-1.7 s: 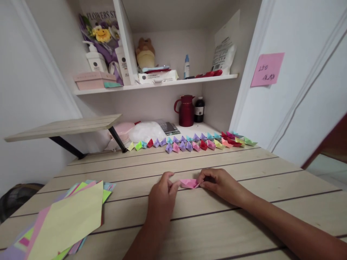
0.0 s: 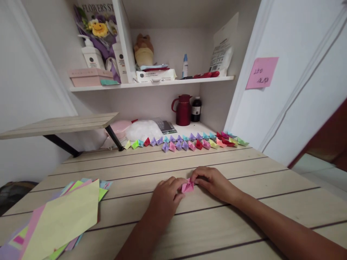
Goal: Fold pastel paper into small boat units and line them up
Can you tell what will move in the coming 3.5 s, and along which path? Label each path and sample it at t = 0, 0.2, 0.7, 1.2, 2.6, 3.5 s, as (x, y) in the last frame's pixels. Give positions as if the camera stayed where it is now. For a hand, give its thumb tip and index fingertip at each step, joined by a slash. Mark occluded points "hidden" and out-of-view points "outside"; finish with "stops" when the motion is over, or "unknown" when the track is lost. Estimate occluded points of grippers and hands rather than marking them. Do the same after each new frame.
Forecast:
pink paper boat: (188, 187) (188, 187) (189, 190) (185, 186) (162, 163) (154, 161)
left hand: (180, 195)/(188, 184) (181, 195)/(186, 193) (186, 195)/(187, 198) (174, 187)/(179, 191) (145, 172)/(150, 168) (146, 171)/(151, 169)
right hand: (194, 181)/(193, 185) (194, 180)/(193, 185) (194, 182)/(192, 187) (196, 187)/(193, 188) (167, 166)/(169, 170) (159, 167)/(159, 164)

